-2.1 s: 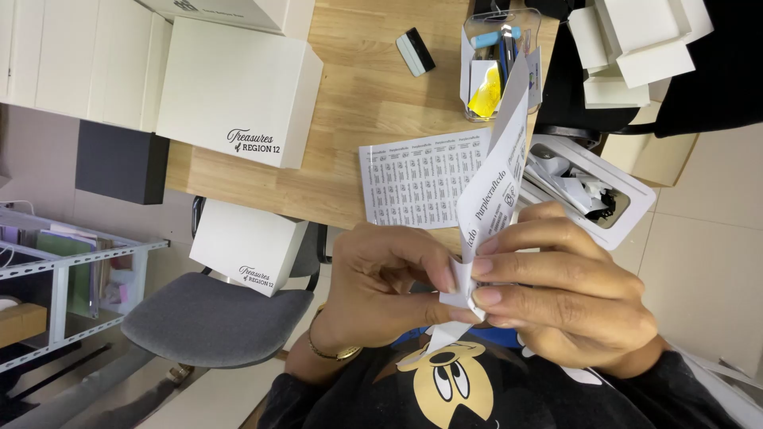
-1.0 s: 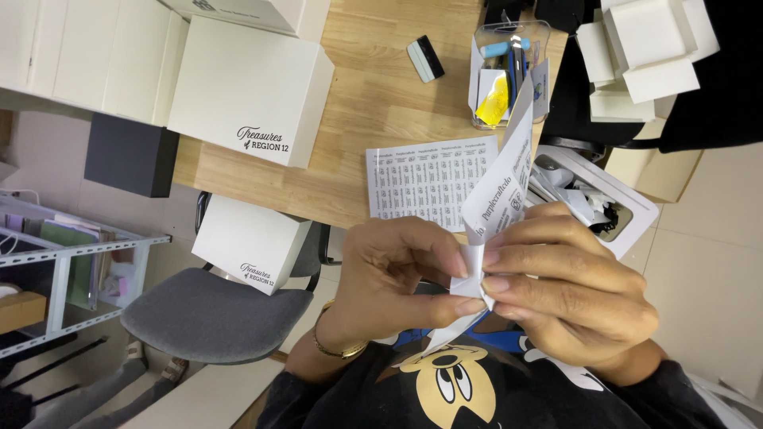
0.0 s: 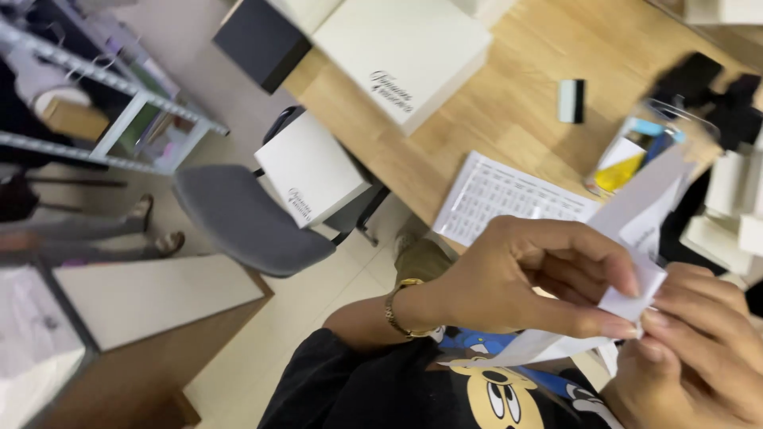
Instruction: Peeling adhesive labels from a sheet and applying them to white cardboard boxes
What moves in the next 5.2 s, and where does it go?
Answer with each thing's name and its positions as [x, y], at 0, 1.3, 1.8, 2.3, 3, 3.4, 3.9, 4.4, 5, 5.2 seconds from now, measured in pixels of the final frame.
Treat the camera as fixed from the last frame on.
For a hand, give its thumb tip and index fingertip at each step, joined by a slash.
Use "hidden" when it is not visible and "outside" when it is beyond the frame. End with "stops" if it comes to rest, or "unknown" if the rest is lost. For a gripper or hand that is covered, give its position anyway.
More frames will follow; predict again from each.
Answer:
white Purplecraftcdo label sheet: [620, 244] [211, 249] [220, 232] [203, 261] [357, 255] [519, 248] [602, 237] [549, 206] [407, 145] [408, 126]
left hand: [620, 334]/[627, 292] [178, 299]/[175, 259] [171, 292]/[170, 253] [186, 312]/[185, 280] [336, 311]/[333, 277] [499, 308]/[490, 268] [570, 297]/[565, 257] [505, 249]/[513, 213] [411, 104]/[437, 42] [401, 120]/[426, 63]
right hand: [652, 339]/[646, 320] [258, 267]/[268, 252] [284, 252]/[289, 240] [223, 308]/[239, 287] [349, 315]/[356, 300] [519, 310]/[515, 294] [591, 301]/[589, 285] [520, 271]/[527, 253] [460, 153]/[468, 149] [448, 131]/[464, 124]

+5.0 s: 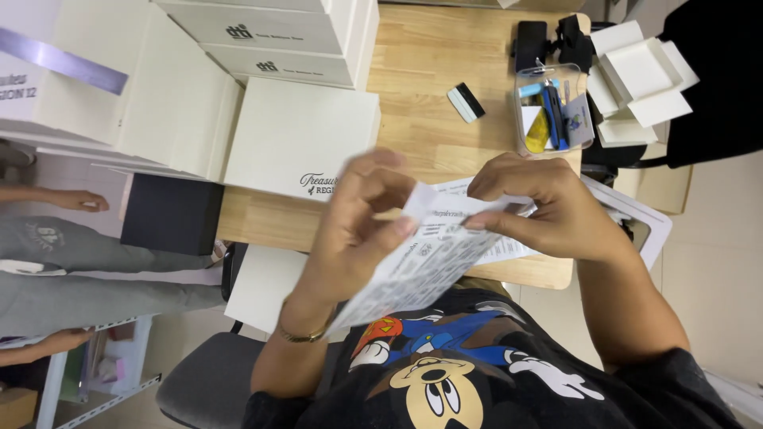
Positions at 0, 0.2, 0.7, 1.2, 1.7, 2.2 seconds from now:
white Purplecraftcdo label sheet: [427, 253] [415, 237] [457, 226] [526, 249] [568, 285] [517, 260]
left hand: [414, 223]/[401, 163] [414, 241]/[398, 181] [459, 219]/[450, 213] [517, 237]/[537, 230] [567, 282]/[580, 288] [530, 236]/[523, 237]
right hand: [468, 228]/[470, 219] [447, 218]/[454, 203] [466, 235]/[472, 237] [539, 267]/[540, 262] [564, 289]/[563, 288] [530, 277]/[535, 280]

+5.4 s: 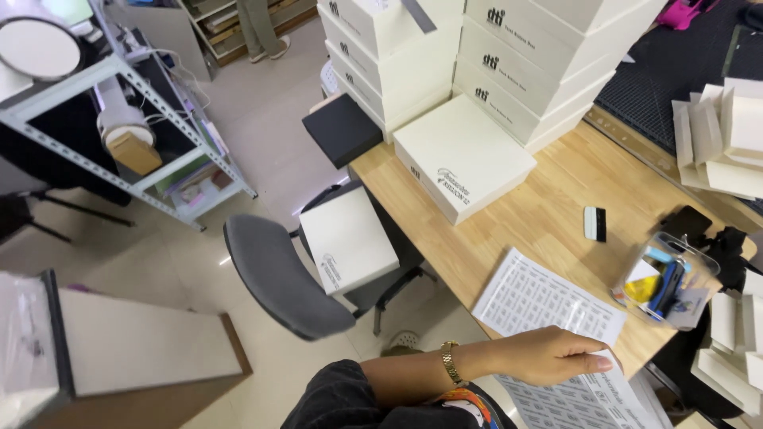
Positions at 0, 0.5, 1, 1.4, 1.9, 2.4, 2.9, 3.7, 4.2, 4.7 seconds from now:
white Purplecraftcdo label sheet: [578, 397] [473, 310] [453, 295] [475, 324] [504, 328] [547, 339] [603, 359] [683, 404] [689, 415] [689, 392]
left hand: [609, 363]/[569, 366] [497, 271]/[503, 288] [457, 251]/[461, 264] [484, 279]/[485, 296] [510, 290]/[521, 305] [538, 324]/[541, 321] [596, 316]/[592, 320] [671, 374]/[632, 384] [693, 401]/[627, 396] [703, 400]/[649, 406]

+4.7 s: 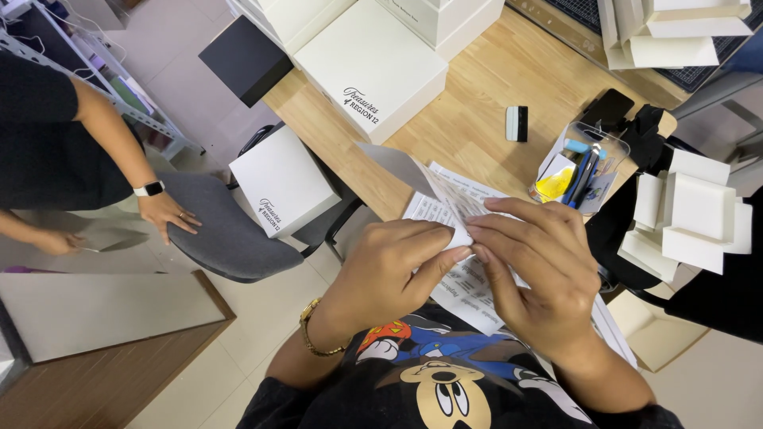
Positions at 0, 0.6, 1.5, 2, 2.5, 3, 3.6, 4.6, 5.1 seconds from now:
white Purplecraftcdo label sheet: [455, 244] [455, 250] [448, 243] [447, 238] [448, 237] [458, 224] [464, 224] [464, 236] [467, 240]
left hand: [464, 249]/[429, 263] [462, 249]/[421, 266] [455, 253]/[428, 270] [452, 253]/[425, 269] [451, 249]/[427, 264] [471, 258]/[452, 252] [471, 253]/[438, 262] [470, 267]/[440, 275] [474, 278]/[453, 280]
right hand: [481, 237]/[471, 235] [482, 236]/[469, 236] [468, 242]/[460, 243] [466, 243]/[459, 245] [468, 237]/[460, 239] [476, 242]/[474, 233] [479, 260]/[480, 249] [472, 283]/[482, 267] [473, 289]/[484, 275]

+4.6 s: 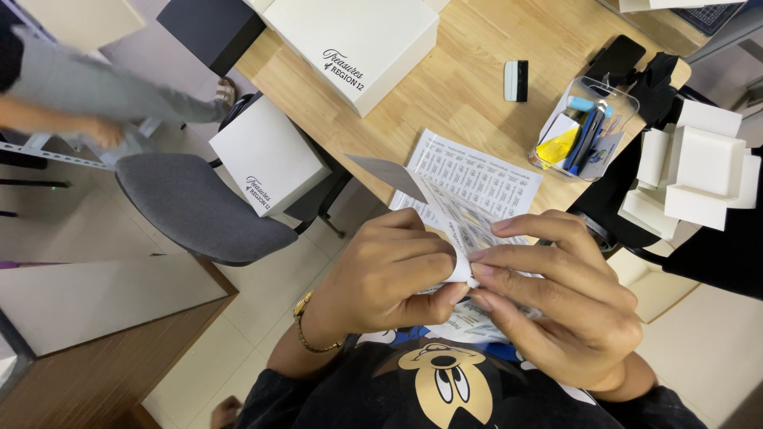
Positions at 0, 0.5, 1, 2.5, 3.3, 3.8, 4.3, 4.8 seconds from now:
white Purplecraftcdo label sheet: [459, 238] [462, 244] [460, 251] [427, 229] [446, 208] [454, 237] [413, 237] [324, 347]
left hand: [466, 279]/[434, 283] [470, 292]/[447, 288] [467, 301]/[435, 296] [447, 230]/[455, 251] [476, 230]/[460, 259] [462, 246]/[446, 266] [441, 278]/[436, 283] [363, 367]/[359, 390]
right hand: [469, 290]/[479, 273] [470, 296]/[482, 282] [471, 308]/[484, 291] [457, 249]/[454, 230] [487, 238]/[480, 229] [467, 245]/[458, 240] [447, 268]/[438, 264] [370, 377]/[363, 374]

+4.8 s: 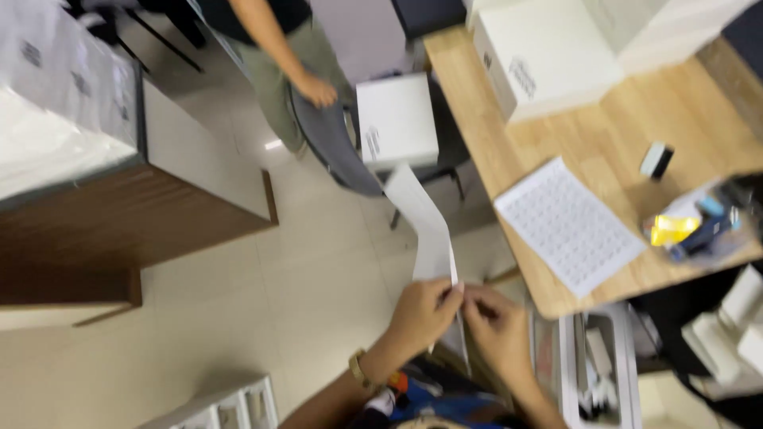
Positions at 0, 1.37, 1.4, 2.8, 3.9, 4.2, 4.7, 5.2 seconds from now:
white Purplecraftcdo label sheet: [435, 256] [345, 302] [342, 302] [342, 306] [368, 307] [371, 318] [368, 318] [374, 325]
left hand: [462, 288]/[445, 308] [421, 413]/[394, 419] [422, 414]/[387, 422] [419, 413]/[387, 418] [412, 419]/[392, 417] [412, 411]/[387, 418] [430, 410]/[415, 412] [455, 419]/[437, 416]
right hand: [465, 299]/[456, 295] [435, 420]/[432, 400] [435, 420]/[431, 399] [439, 410]/[432, 391] [438, 418]/[433, 403] [437, 424]/[436, 401] [452, 410]/[443, 393] [467, 426]/[461, 402]

